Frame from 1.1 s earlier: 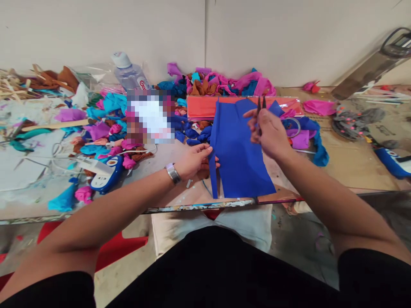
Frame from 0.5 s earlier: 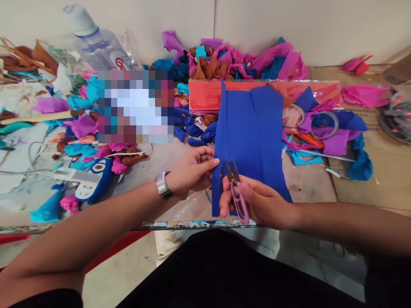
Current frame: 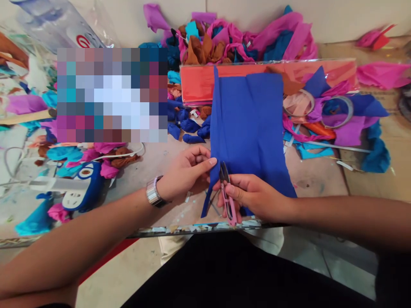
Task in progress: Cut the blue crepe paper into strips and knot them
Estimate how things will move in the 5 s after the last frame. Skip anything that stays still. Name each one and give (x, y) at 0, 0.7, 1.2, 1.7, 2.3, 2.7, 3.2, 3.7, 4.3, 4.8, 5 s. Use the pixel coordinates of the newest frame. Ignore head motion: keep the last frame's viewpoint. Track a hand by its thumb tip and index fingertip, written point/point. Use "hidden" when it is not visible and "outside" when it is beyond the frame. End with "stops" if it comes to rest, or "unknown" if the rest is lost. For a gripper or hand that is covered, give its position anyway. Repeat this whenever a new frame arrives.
blue crepe paper sheet: (249, 139) (246, 140) (243, 140) (241, 140) (240, 140) (238, 139) (238, 139) (234, 140) (231, 140) stops
pink-handled thread snips: (228, 193) (228, 185) (224, 184) stops
left hand: (219, 159)/(212, 160) (218, 159)/(209, 165) (215, 156)/(205, 163) (216, 156)/(205, 163) (215, 157)/(205, 164) (215, 158)/(204, 164) (212, 156)/(200, 168) (217, 162)/(204, 171) stops
right hand: (221, 187)/(217, 192) (221, 175)/(219, 187) (217, 171)/(215, 191) (216, 173)/(219, 188) (215, 174)/(219, 191) (215, 173)/(219, 191) stops

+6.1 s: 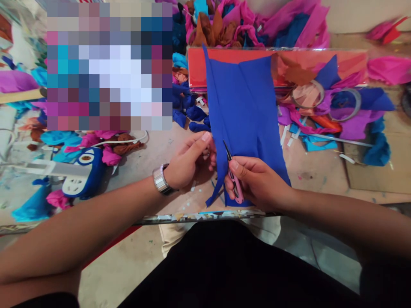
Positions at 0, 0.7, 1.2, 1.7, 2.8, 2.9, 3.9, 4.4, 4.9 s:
blue crepe paper sheet: (245, 127) (239, 128) (235, 127) (236, 127) (239, 125) (238, 126) (242, 129) (248, 129) (248, 131)
left hand: (213, 133)/(213, 154) (221, 139)/(208, 150) (223, 139)/(210, 151) (219, 136)/(213, 149) (216, 139)/(213, 146) (215, 137)/(212, 144) (224, 147)/(216, 159) (223, 144)/(215, 156) (226, 150)/(216, 161)
right hand: (227, 162)/(230, 181) (223, 168)/(228, 185) (228, 165)/(230, 181) (230, 162)/(230, 181) (233, 164)/(235, 190) (232, 166)/(235, 193) (229, 167)/(227, 182) (229, 165)/(228, 181) (234, 166)/(233, 186)

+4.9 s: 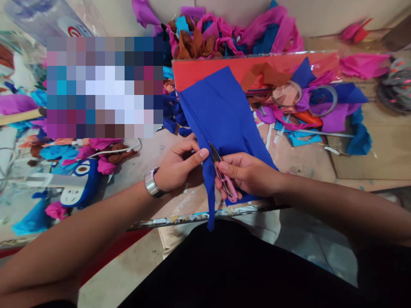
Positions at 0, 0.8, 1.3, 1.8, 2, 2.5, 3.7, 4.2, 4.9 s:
left hand: (208, 150)/(202, 162) (210, 150)/(198, 164) (210, 150)/(198, 164) (210, 151)/(199, 164) (210, 151)/(199, 165) (195, 142)/(200, 155) (203, 147)/(203, 156) stops
right hand: (215, 164)/(218, 183) (213, 167)/(218, 184) (212, 165)/(217, 182) (211, 167)/(216, 182) (211, 168)/(215, 182) (208, 171)/(216, 186) (210, 166)/(216, 182) stops

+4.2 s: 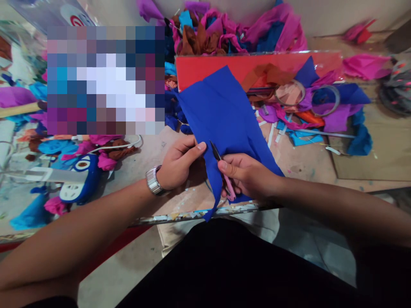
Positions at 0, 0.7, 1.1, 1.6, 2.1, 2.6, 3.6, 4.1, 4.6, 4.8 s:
blue crepe paper sheet: (229, 131) (228, 131) (228, 131) (228, 130) (234, 129) (240, 130) (237, 132) (237, 135) (230, 131) (225, 129)
pink-handled thread snips: (223, 171) (223, 171) (224, 171) (224, 170) (222, 165) (223, 159) (230, 155) (228, 160) (228, 160) (233, 167)
left hand: (206, 144)/(206, 153) (208, 145)/(208, 154) (211, 146)/(208, 156) (206, 143)/(208, 155) (210, 145)/(202, 158) (218, 161)/(202, 170) (226, 173)/(213, 181) (210, 143)/(206, 158) (198, 134)/(194, 145) (195, 132)/(191, 143)
right hand: (214, 162)/(220, 179) (213, 162)/(218, 177) (214, 161)/(219, 177) (214, 161)/(219, 175) (214, 158)/(218, 174) (220, 149)/(216, 164) (223, 143)/(223, 161) (211, 166)/(215, 169) (212, 168)/(226, 174) (215, 171)/(238, 181)

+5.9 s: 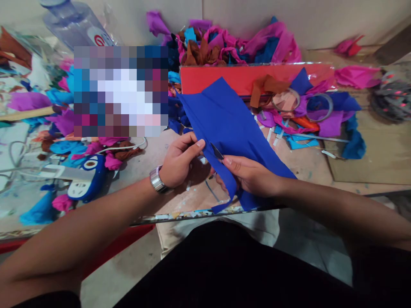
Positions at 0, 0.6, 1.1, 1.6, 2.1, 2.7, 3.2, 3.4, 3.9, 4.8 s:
blue crepe paper sheet: (234, 139) (232, 140) (231, 140) (230, 138) (226, 138) (225, 137) (226, 138) (226, 138) (228, 139) (230, 140)
left hand: (204, 141)/(200, 149) (207, 142)/(204, 151) (207, 141)/(204, 152) (204, 141)/(202, 151) (203, 141)/(205, 148) (200, 139)/(204, 142) (200, 139)/(204, 142) (200, 140)/(202, 144) (203, 145)/(203, 148) (209, 149)/(206, 155)

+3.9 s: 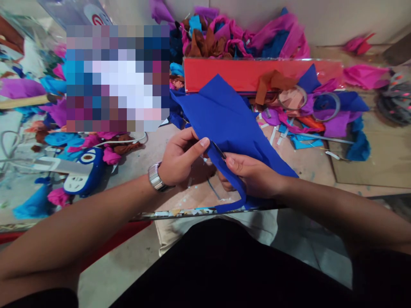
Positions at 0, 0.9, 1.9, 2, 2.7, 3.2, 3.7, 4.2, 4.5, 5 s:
left hand: (207, 141)/(207, 145) (214, 146)/(209, 152) (218, 146)/(210, 155) (217, 147)/(210, 155) (214, 146)/(209, 156) (218, 147)/(210, 156) (219, 150)/(210, 157) (209, 145)/(206, 155) stops
right hand: (222, 158)/(221, 171) (223, 157)/(225, 169) (223, 154)/(225, 170) (223, 155)/(225, 170) (222, 154)/(230, 175) (224, 153)/(228, 173) (223, 153)/(229, 173) (223, 154)/(229, 173) (223, 153)/(230, 173) (224, 153)/(233, 177)

